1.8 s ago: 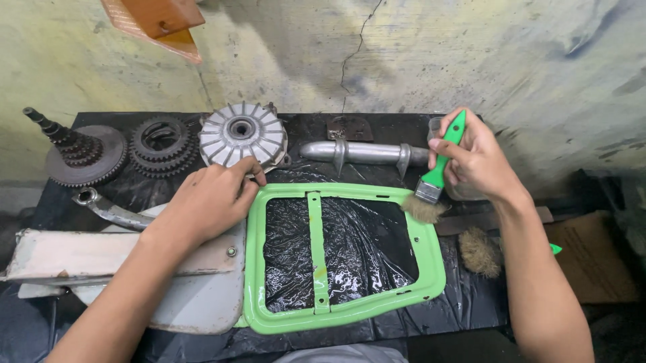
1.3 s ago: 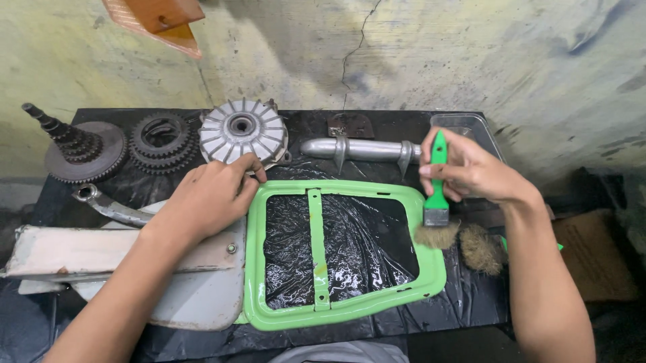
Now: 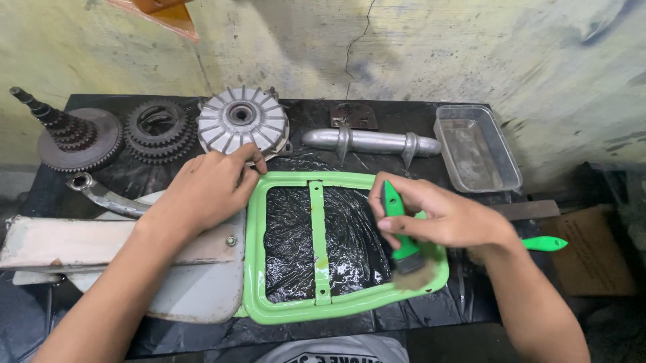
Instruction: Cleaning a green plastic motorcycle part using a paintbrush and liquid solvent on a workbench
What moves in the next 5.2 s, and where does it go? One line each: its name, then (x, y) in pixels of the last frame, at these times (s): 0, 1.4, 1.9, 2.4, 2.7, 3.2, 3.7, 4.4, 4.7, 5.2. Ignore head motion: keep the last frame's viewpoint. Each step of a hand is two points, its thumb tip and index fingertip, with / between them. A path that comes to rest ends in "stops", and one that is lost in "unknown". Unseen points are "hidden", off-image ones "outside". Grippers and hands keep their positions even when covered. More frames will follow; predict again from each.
green-handled paintbrush: (403, 241) (398, 237) (342, 223) (340, 236) (353, 180) (354, 181) (357, 185) (350, 210) (353, 211) (359, 223)
right hand: (377, 223)/(381, 218) (376, 216)/(376, 208) (347, 201)/(352, 184) (341, 216)/(343, 202) (367, 167)/(372, 159) (367, 168)/(369, 159) (380, 170)/(383, 166) (379, 209)/(355, 200) (373, 215)/(361, 208) (375, 226)/(371, 218)

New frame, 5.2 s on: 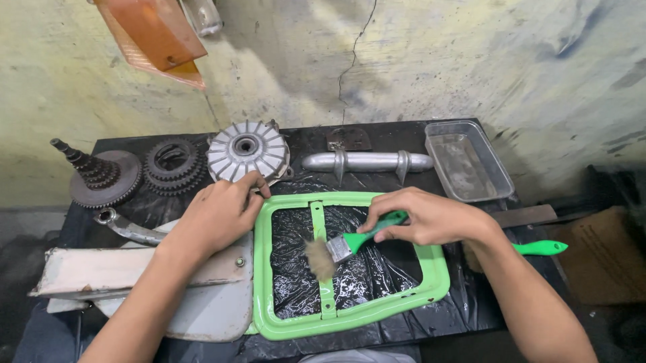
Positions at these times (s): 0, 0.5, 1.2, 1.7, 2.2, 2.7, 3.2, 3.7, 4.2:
green-handled paintbrush: (356, 239) (365, 211) (360, 218) (366, 216) (361, 230) (356, 211) (363, 248) (358, 208) (371, 257)
right hand: (371, 240)/(367, 233) (380, 215)/(377, 210) (377, 222)/(371, 216) (383, 220)/(378, 214) (376, 232)/(370, 225) (372, 217)/(366, 211) (379, 249)/(372, 240) (374, 216)/(371, 208) (385, 261)/(376, 252)

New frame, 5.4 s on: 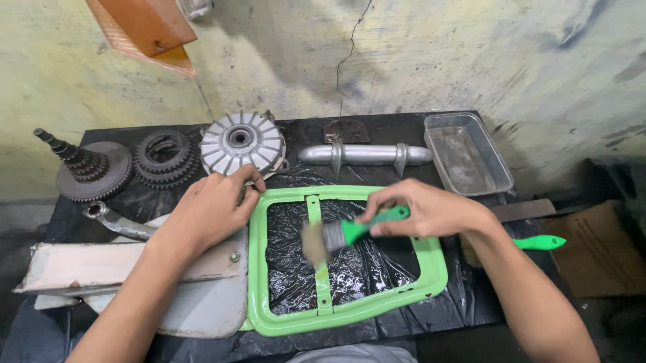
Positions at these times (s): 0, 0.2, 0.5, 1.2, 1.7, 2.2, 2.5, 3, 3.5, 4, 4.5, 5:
green-handled paintbrush: (355, 230) (354, 206) (360, 224) (349, 189) (341, 198) (345, 215) (342, 231) (345, 190) (343, 208) (369, 181) (418, 173) (433, 171)
right hand: (371, 235)/(365, 227) (369, 212)/(359, 204) (380, 226)/(367, 215) (355, 197)/(349, 195) (348, 204)/(342, 209) (356, 207)/(349, 216) (352, 219)/(349, 230) (360, 187)/(353, 193) (357, 197)/(349, 201) (374, 179)/(371, 181) (418, 152)/(413, 158) (425, 149)/(421, 156)

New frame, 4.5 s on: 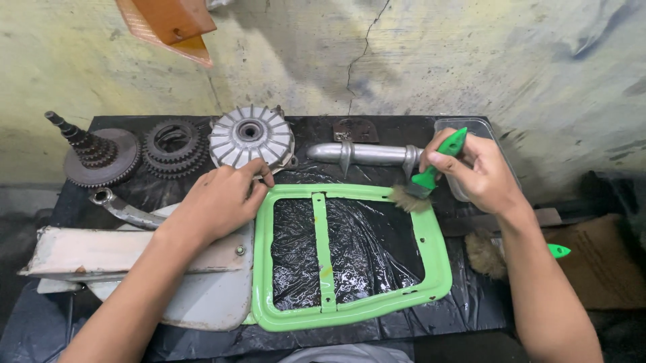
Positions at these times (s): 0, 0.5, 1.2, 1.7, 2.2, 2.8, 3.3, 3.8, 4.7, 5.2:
green-handled paintbrush: (429, 174) (444, 173) (440, 221) (440, 200) (439, 196) (443, 177) (436, 175) (436, 172) (440, 180) (456, 174)
right hand: (431, 154)/(424, 160) (437, 152)/(433, 158) (427, 205)/(435, 213) (433, 182)/(434, 189) (427, 171)/(431, 179) (437, 146)/(432, 139) (433, 143)/(437, 133) (434, 139)/(439, 130) (450, 167)/(461, 162) (474, 150)/(474, 143)

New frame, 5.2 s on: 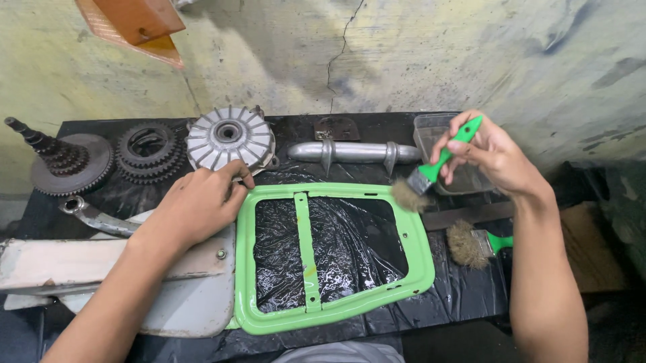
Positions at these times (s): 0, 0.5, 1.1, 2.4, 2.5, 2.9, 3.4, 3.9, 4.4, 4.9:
green-handled paintbrush: (434, 168) (432, 223) (431, 188) (424, 174) (434, 181) (427, 182) (433, 202) (432, 211) (434, 211) (443, 222)
right hand: (450, 144)/(450, 138) (429, 199)/(431, 192) (433, 160)/(433, 154) (435, 144)/(433, 138) (439, 149)/(439, 147) (431, 159)/(436, 155) (434, 172)/(434, 171) (431, 178)/(433, 181) (433, 179)/(438, 182) (422, 198)/(424, 200)

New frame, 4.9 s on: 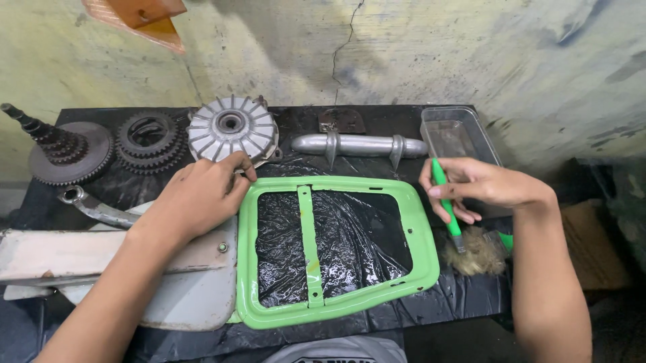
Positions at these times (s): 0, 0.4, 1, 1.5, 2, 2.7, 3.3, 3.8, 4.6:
green-handled paintbrush: (450, 218) (431, 177) (437, 188) (438, 193) (434, 166) (411, 165) (389, 170) (389, 173) (396, 170)
right hand: (429, 193)/(431, 196) (451, 149)/(444, 144) (457, 155)/(441, 152) (460, 164)/(450, 163) (470, 143)/(467, 146) (454, 146)/(445, 152) (421, 147)/(410, 139) (417, 149)/(405, 137) (412, 152)/(405, 145)

